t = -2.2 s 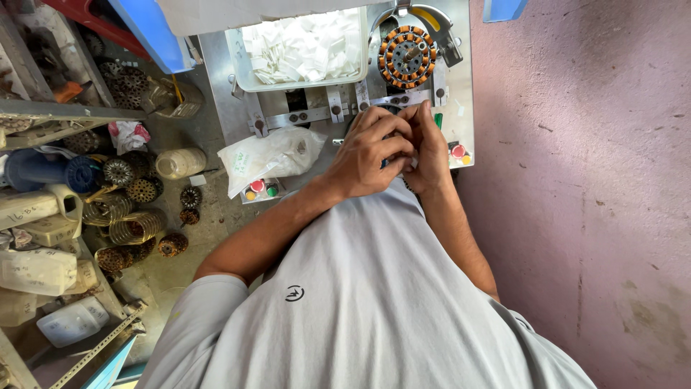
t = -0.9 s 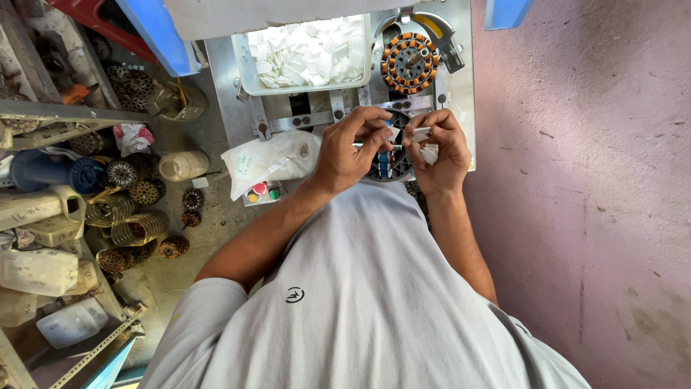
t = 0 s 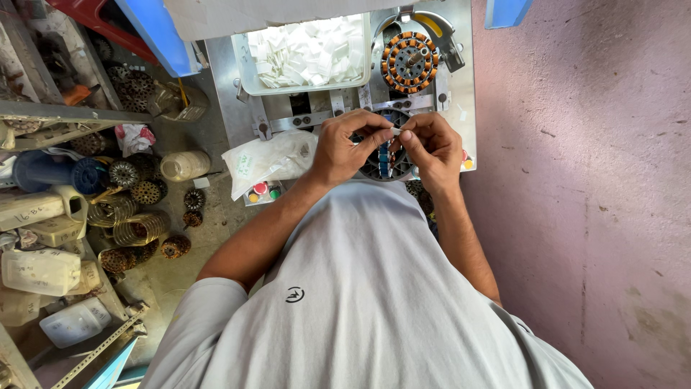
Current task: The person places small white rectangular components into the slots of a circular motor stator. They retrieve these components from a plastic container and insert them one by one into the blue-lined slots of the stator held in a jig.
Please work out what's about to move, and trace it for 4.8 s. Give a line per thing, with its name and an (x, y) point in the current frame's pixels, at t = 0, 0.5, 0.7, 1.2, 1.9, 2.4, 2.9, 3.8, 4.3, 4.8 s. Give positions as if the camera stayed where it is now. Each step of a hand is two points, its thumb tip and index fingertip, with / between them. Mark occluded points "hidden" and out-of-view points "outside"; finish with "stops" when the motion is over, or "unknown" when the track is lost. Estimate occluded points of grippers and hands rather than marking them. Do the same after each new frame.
left hand: (391, 134)/(390, 126) (391, 137)/(391, 132) (389, 143)/(390, 139) (391, 152)/(386, 113) (395, 180)/(390, 114) (378, 144)/(377, 134) (376, 143)/(376, 137) (401, 144)/(386, 126) (401, 152)/(401, 126) (398, 141)/(393, 134)
right hand: (404, 131)/(407, 129) (402, 134)/(407, 131) (400, 139)/(404, 136) (401, 131)/(403, 119) (398, 140)/(396, 135) (399, 144)/(402, 136) (393, 142)/(395, 136) (412, 126)/(412, 110) (412, 119)/(404, 100) (416, 118)/(400, 118)

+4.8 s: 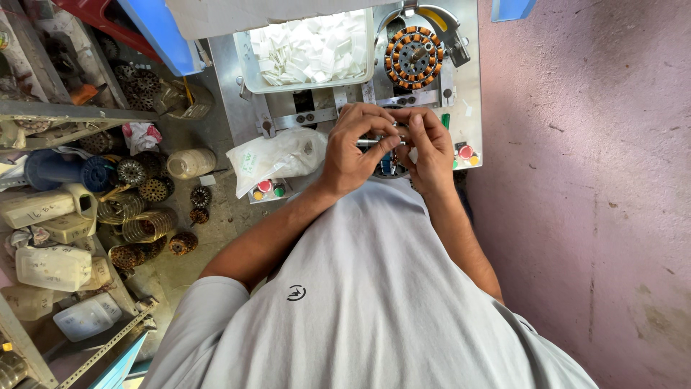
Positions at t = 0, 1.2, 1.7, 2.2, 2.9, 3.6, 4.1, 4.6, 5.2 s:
blue-edged motor stator with shaft: (387, 157) (387, 157) (387, 157) (389, 140) (389, 141) (390, 142) (389, 149) stops
left hand: (397, 140)/(393, 133) (385, 135)/(387, 132) (386, 140)/(384, 139) (401, 177)/(392, 99) (395, 176)/(395, 113) (381, 142)/(383, 139) (397, 153)/(400, 140) (411, 156)/(409, 152) (399, 131)/(399, 126)
right hand: (417, 116)/(400, 116) (399, 134)/(402, 132) (396, 139)/(401, 135) (405, 127)/(409, 117) (398, 138)/(400, 132) (397, 143)/(399, 135) (433, 116)/(403, 117) (432, 120)/(404, 127) (412, 133)/(418, 129)

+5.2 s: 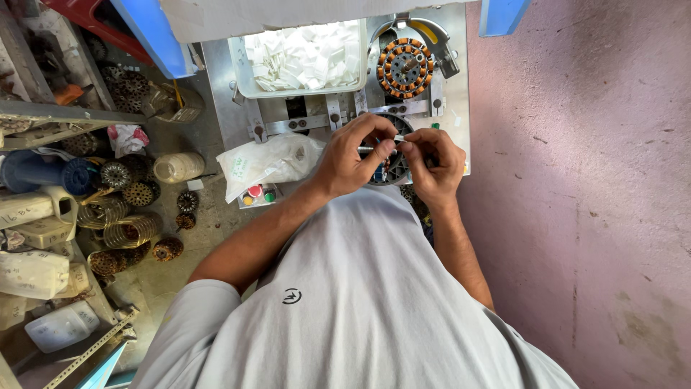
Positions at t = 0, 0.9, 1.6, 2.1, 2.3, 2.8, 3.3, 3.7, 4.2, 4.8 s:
blue-edged motor stator with shaft: (382, 160) (382, 160) (383, 150) (383, 146) (382, 138) (378, 143) (383, 152) stops
left hand: (392, 139)/(392, 134) (390, 157)/(385, 156) (391, 186)/(392, 119) (391, 185)/(394, 120) (385, 166)/(381, 120) (371, 146)/(372, 141) (399, 160)/(403, 149) (407, 163)/(412, 155) (408, 155)/(403, 151) (382, 132)/(387, 127)
right hand: (405, 141)/(410, 137) (394, 154)/(398, 141) (395, 138)/(398, 133) (395, 144)/(395, 138) (393, 147)/(397, 136) (387, 148)/(390, 142) (439, 110)/(396, 117) (440, 111)/(396, 122) (437, 116)/(407, 122) (396, 142)/(401, 140)

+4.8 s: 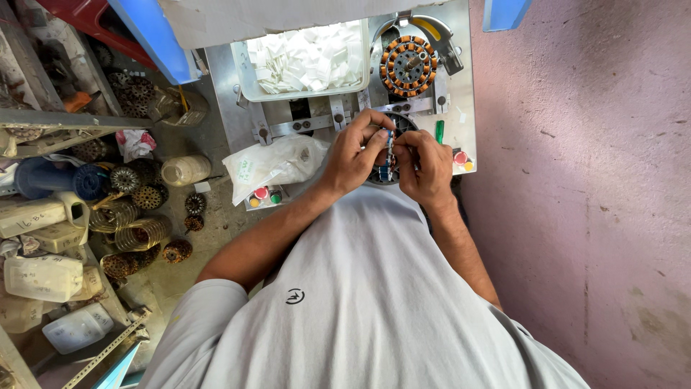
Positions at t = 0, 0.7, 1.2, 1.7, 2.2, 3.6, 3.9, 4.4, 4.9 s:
blue-edged motor stator with shaft: (387, 153) (387, 153) (387, 153) (380, 149) (377, 155) (370, 161) stops
small white insulation piece: (391, 136) (401, 142) (394, 152) (395, 135) (391, 148) hidden hidden hidden hidden
left hand: (385, 133)/(390, 128) (395, 149)/(393, 145) (385, 157)/(387, 156) (392, 187)/(393, 118) (394, 190)/(393, 127) (395, 169)/(391, 166) (393, 150)/(387, 143) (390, 144)/(387, 138) (386, 147)/(385, 144)
right hand: (399, 142)/(404, 140) (402, 145)/(409, 143) (394, 155)/(400, 145) (398, 138)/(399, 130) (395, 150)/(394, 144) (429, 130)/(392, 116) (415, 145)/(398, 134) (400, 141)/(405, 139) (394, 152)/(400, 153)

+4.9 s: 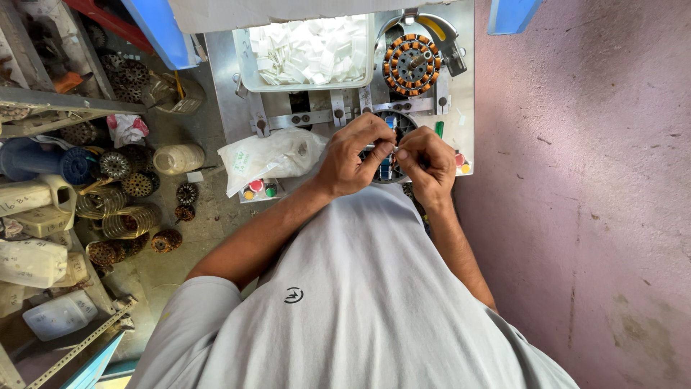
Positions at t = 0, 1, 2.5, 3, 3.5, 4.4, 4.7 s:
small white insulation piece: (396, 149) (395, 141) (393, 135) (393, 143) (389, 145) (394, 134) (396, 139)
left hand: (391, 142)/(390, 139) (388, 136)/(386, 135) (386, 135)/(383, 137) (389, 144)/(385, 144) (383, 143)/(381, 146) (393, 183)/(397, 117) (394, 182)/(398, 118)
right hand: (398, 148)/(404, 149) (402, 141)/(406, 137) (402, 138)/(403, 129) (398, 141)/(403, 140) (389, 142)/(395, 143) (398, 139)/(402, 129) (398, 144)/(400, 134)

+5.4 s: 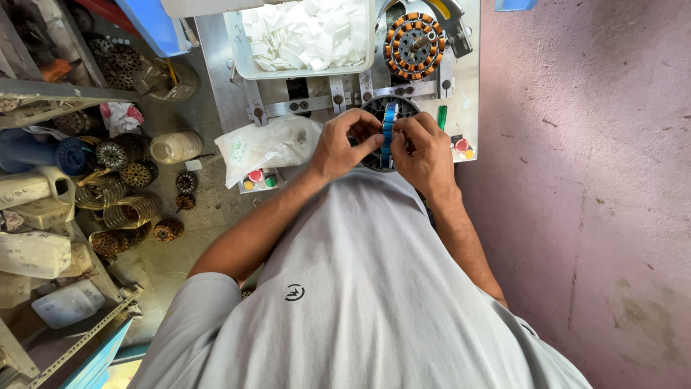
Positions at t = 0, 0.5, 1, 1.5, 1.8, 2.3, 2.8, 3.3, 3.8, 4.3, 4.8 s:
blue-edged motor stator with shaft: (388, 134) (388, 133) (388, 135) (385, 136) (384, 134) (377, 127) (343, 126) stops
clear plastic container of white pieces: (303, 35) (303, 35) (303, 35) (303, 35) (303, 35) (303, 35) (303, 35) (294, 26) (281, 32) (191, 192) (175, 309)
translucent plastic lid marked with numbers: hidden hidden hidden hidden hidden hidden hidden hidden (298, 88) (248, 108) (143, 216)
left hand: (382, 140)/(379, 126) (379, 138)/(379, 130) (379, 135)/(380, 129) (377, 133)/(378, 131) (377, 132)/(377, 128) (377, 143)/(377, 131) (318, 95)/(310, 85) (236, 5)/outside (212, 23)/(217, 5) (128, 212)/(127, 172) (142, 339)/(124, 309)
right hand: (399, 132)/(395, 126) (397, 138)/(402, 119) (394, 133)/(397, 128) (392, 134)/(396, 128) (394, 132)/(397, 126) (397, 133)/(400, 129) (372, 80)/(371, 78) (371, 2)/outside (355, 16)/(360, 7) (272, 180)/(266, 127) (233, 235)/(191, 205)

